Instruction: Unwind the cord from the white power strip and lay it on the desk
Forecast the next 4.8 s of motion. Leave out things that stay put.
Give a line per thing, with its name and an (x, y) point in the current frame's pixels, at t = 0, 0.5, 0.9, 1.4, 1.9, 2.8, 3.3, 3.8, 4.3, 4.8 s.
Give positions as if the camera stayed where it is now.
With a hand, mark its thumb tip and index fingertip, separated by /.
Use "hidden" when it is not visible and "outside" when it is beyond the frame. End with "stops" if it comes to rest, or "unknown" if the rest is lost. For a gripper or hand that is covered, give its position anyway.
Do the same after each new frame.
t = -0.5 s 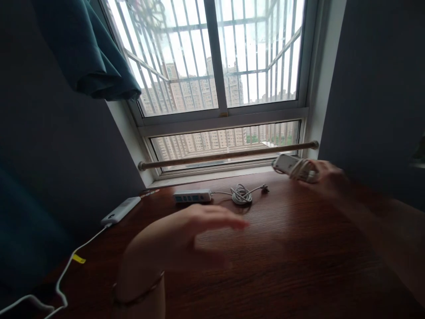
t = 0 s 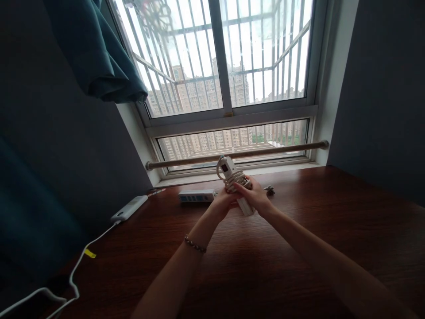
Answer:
wide white power strip with cord: (236, 184) (238, 187) (236, 186) (232, 185) (243, 191) (231, 179) (234, 179) (246, 189) (246, 194) (247, 195)
left hand: (246, 193)/(245, 185) (245, 190)/(247, 184) (244, 191)/(245, 185) (230, 182)/(241, 182) (231, 211)/(239, 185) unknown
right hand: (234, 183)/(237, 178) (242, 185)/(246, 190) (244, 185)/(243, 184) (248, 183)/(245, 176) (258, 171)/(251, 178) (248, 179)/(252, 175) (251, 175)/(259, 183) (255, 175)/(258, 176) (258, 172)/(256, 172) (260, 171)/(261, 159)

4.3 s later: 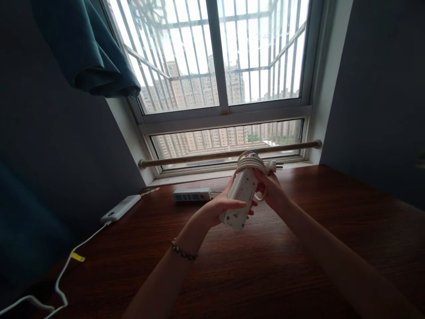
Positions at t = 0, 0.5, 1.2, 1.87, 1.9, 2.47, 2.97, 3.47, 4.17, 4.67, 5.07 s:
wide white power strip with cord: (243, 191) (244, 193) (238, 205) (237, 211) (237, 212) (223, 225) (241, 228) (234, 257) (214, 249) (232, 242) (225, 261)
left hand: (249, 204)/(243, 175) (247, 208)/(250, 184) (230, 173)/(247, 180) (224, 172)/(245, 180) (224, 172)/(245, 179) (225, 173)/(250, 197) (233, 194)/(231, 172) (230, 181)/(227, 195) (213, 168)/(216, 184) (232, 185)/(229, 197) (225, 176)/(226, 193)
right hand: (256, 170)/(254, 169) (258, 169)/(258, 157) (251, 173)/(250, 167) (239, 188)/(243, 173) (238, 188)/(242, 174) (242, 179)/(252, 186) (238, 193)/(250, 192) (246, 177)/(252, 173) (239, 193)/(248, 186) (236, 189)/(251, 173) (238, 190)/(252, 184)

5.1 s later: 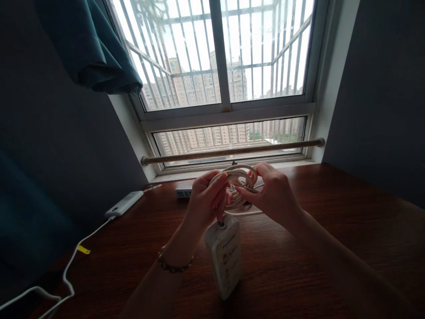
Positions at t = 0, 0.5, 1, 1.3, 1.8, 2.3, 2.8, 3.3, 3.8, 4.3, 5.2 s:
wide white power strip with cord: (225, 255) (252, 244) (261, 221) (216, 198) (178, 207) (182, 213) (186, 213) stops
left hand: (226, 173)/(228, 189) (246, 190)/(238, 170) (275, 213)/(269, 198) (227, 206)/(232, 188) (186, 208)/(199, 200) (197, 217)/(200, 203) (200, 220)/(201, 200) (198, 221)/(201, 203) (196, 220)/(199, 202) (195, 219)/(197, 202) (198, 220)/(200, 204)
right hand: (239, 187)/(253, 181) (264, 164)/(270, 144) (295, 149)/(293, 141) (321, 145)/(315, 143) (291, 184)/(289, 181) (278, 198)/(277, 192) (275, 203)/(273, 199) (273, 205)/(271, 204) (272, 210)/(268, 200) (271, 211)/(267, 202) (270, 213)/(267, 203)

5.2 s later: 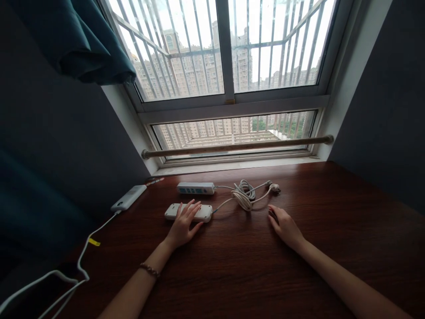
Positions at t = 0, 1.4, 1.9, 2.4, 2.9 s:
left hand: (200, 221)/(202, 206) (207, 231)/(208, 211) outside/(251, 301) (242, 314)/(259, 294) outside
right hand: (271, 216)/(268, 207) (267, 223)/(260, 214) outside outside outside

